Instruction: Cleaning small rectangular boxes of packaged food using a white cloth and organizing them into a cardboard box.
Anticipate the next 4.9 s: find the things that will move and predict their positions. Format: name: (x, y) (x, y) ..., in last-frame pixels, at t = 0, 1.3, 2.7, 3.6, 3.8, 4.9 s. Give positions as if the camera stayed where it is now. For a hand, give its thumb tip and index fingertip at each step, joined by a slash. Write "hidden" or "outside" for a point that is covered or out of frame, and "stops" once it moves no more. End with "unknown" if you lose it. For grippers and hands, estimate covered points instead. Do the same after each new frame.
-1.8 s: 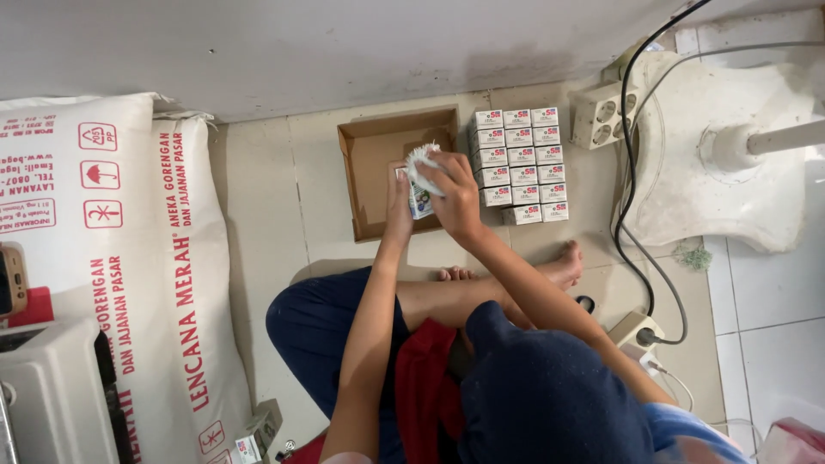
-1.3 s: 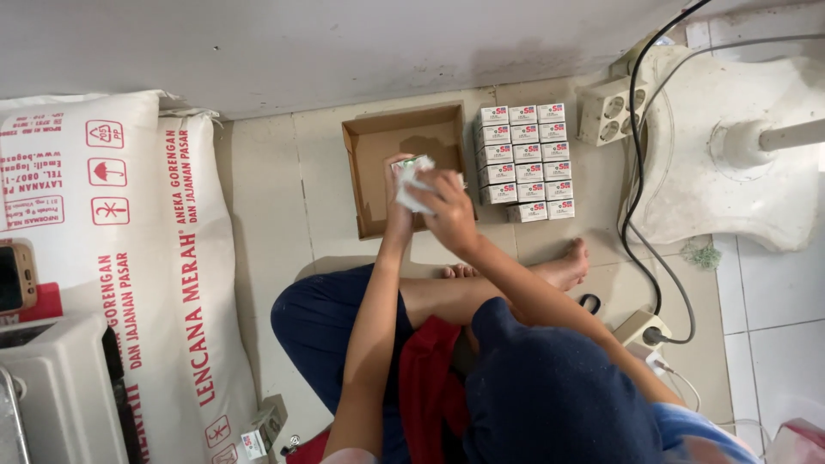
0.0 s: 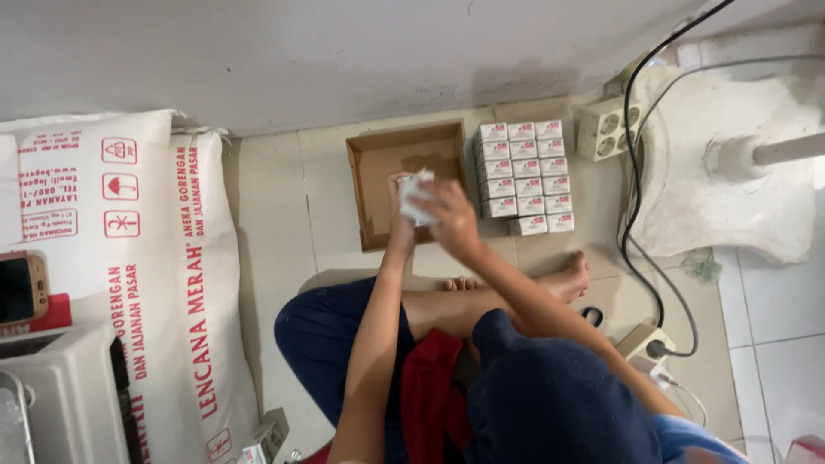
white cloth: (418, 197) (433, 180) (412, 216) (421, 198) (419, 200) (434, 188)
left hand: (403, 185)/(410, 180) (418, 185)/(428, 173) (410, 185)/(420, 175) (403, 185)/(418, 175) (403, 184)/(418, 175) (415, 184)/(428, 173)
right hand: (428, 203)/(409, 200) (441, 182)/(426, 178) (417, 218)/(401, 218) (432, 202)/(414, 200) (429, 207)/(412, 203) (437, 196)/(426, 186)

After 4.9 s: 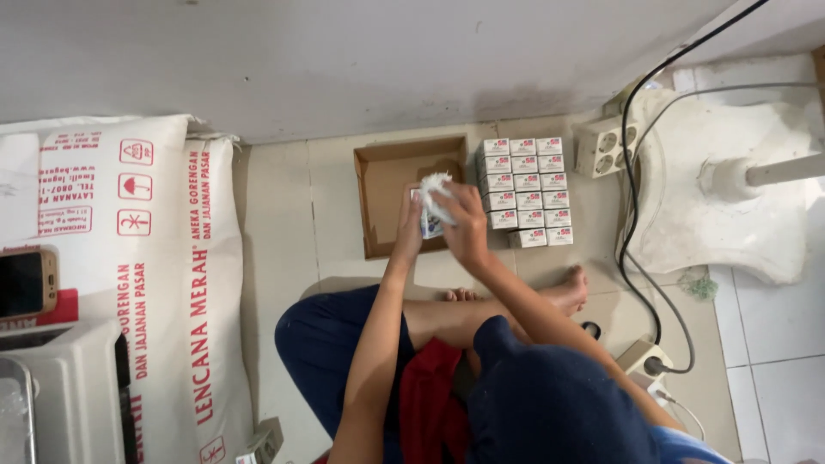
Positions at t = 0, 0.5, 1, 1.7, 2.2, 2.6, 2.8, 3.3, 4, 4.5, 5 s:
small white and green carton: (429, 213) (420, 204) (418, 204) (423, 205) (424, 210) (424, 211) (418, 203) (409, 201) (419, 202) (417, 203) (426, 205)
white cloth: (438, 197) (420, 220) (423, 208) (425, 225) (435, 204) (437, 204) (420, 235) (533, 176) (426, 228) (420, 224) (439, 197)
left hand: (419, 193)/(432, 183) (410, 191)/(419, 178) (403, 188)/(416, 178) (407, 191)/(423, 178) (408, 194)/(426, 183) (404, 195)/(423, 181) (397, 192)/(413, 175) (383, 189)/(402, 177) (395, 178)/(418, 179) (399, 188)/(414, 178) (408, 188)/(427, 179)
right hand: (441, 206)/(430, 196) (427, 226)/(412, 220) (431, 217)/(419, 206) (427, 228)/(417, 226) (437, 210)/(428, 206) (440, 209)/(432, 205) (420, 236)/(412, 237) (520, 177)/(528, 185) (429, 232)/(414, 229) (420, 228)/(412, 226) (438, 200)/(432, 198)

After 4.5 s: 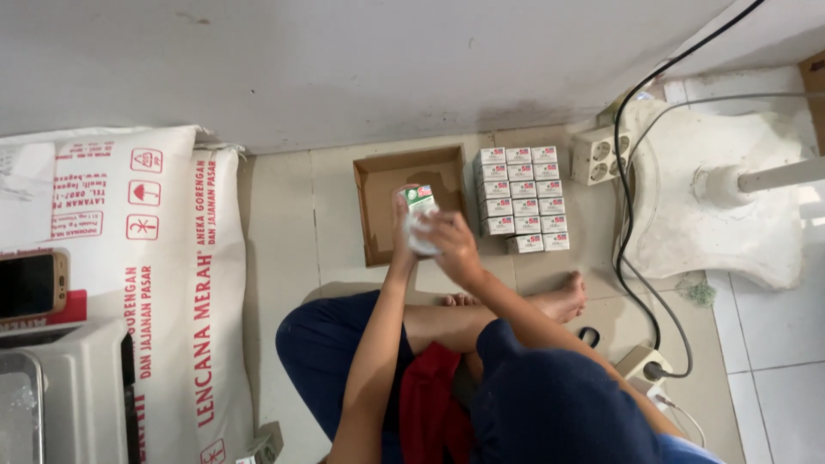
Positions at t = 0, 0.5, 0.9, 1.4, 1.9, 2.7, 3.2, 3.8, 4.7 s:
white cloth: (423, 231) (442, 205) (442, 208) (426, 230) (435, 208) (433, 214) (425, 236) (431, 228) (439, 212)
right hand: (423, 234)/(415, 232) (441, 207)/(434, 206) (443, 212)/(434, 210) (429, 236)/(419, 236) (437, 214)/(428, 212) (439, 220)/(427, 219) (421, 237)/(412, 240) (435, 235)/(422, 235) (440, 226)/(426, 220)

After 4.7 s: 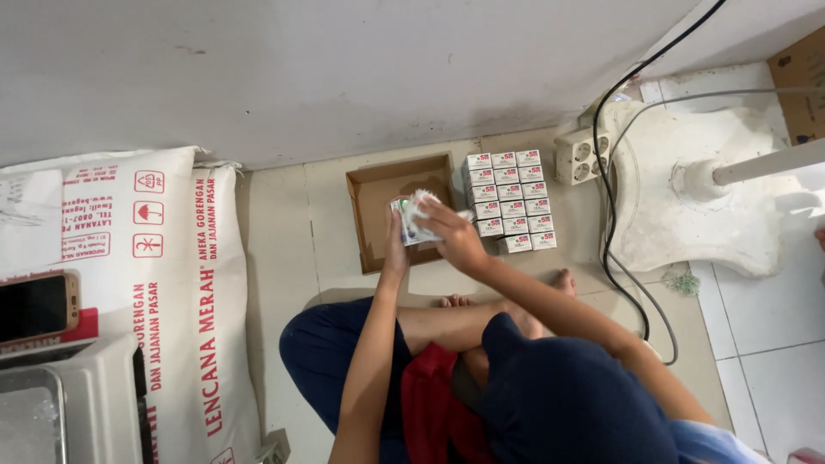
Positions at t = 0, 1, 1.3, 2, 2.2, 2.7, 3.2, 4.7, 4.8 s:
right hand: (429, 228)/(415, 223) (426, 231)/(422, 222) (435, 224)/(426, 219) (426, 229)/(421, 223) (424, 219)/(417, 209) (429, 217)/(423, 211) (430, 207)/(429, 204) (433, 215)/(426, 208) (430, 218)/(422, 211)

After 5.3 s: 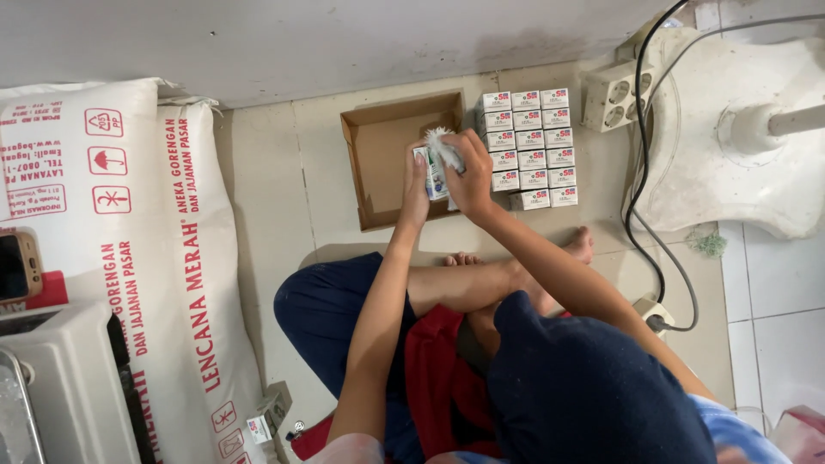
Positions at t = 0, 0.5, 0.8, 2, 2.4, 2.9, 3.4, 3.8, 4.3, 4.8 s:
white cloth: (445, 150) (427, 167) (428, 164) (427, 148) (425, 149) (416, 179) (432, 175) (430, 177) (441, 158) (439, 158)
left hand: (421, 157)/(435, 142) (419, 155)/(430, 140) (416, 154)/(425, 138) (410, 152)/(421, 138) (413, 147)/(413, 131) (408, 156)/(421, 142) (410, 155)/(415, 139) (408, 155)/(404, 141) (417, 160)/(430, 154) (418, 163)/(431, 156)
right hand: (440, 149)/(438, 142) (432, 173)/(427, 170) (432, 165)/(432, 162) (433, 155)/(427, 152) (437, 160)/(422, 152) (427, 188)/(412, 179) (434, 181)/(427, 171) (429, 183)/(424, 176) (443, 165)/(441, 159) (438, 164)/(441, 159)

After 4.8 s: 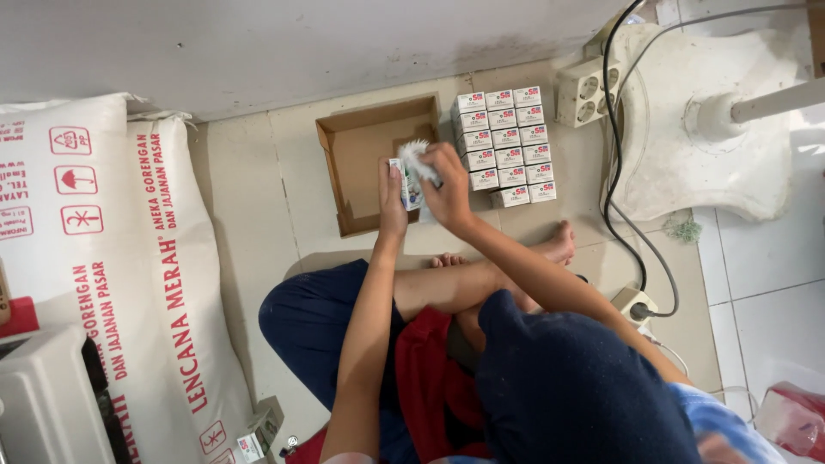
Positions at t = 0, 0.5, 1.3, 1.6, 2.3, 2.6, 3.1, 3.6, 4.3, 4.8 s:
small white and green carton: (410, 183) (412, 187) (428, 189) (434, 197) (442, 196) (420, 183) (399, 178) (390, 170) (402, 178) (399, 174)
white cloth: (418, 162) (412, 186) (427, 182) (434, 182) (439, 174) (415, 161) (400, 157) (402, 191) (408, 157) (411, 177)
left hand: (397, 168)/(410, 161) (401, 172)/(413, 160) (430, 173)/(437, 160) (436, 182)/(440, 167) (445, 177)/(447, 163) (413, 169)/(413, 148) (388, 160)/(393, 143) (368, 159)/(386, 145) (386, 162)/(396, 146) (371, 158)/(389, 136)
right hand: (417, 168)/(419, 163) (415, 190)/(409, 184) (435, 189)/(426, 180) (441, 187)/(433, 178) (448, 184)/(439, 173) (430, 170)/(414, 162) (416, 169)/(397, 156) (409, 200)/(392, 195) (422, 159)/(403, 152) (421, 186)/(404, 174)

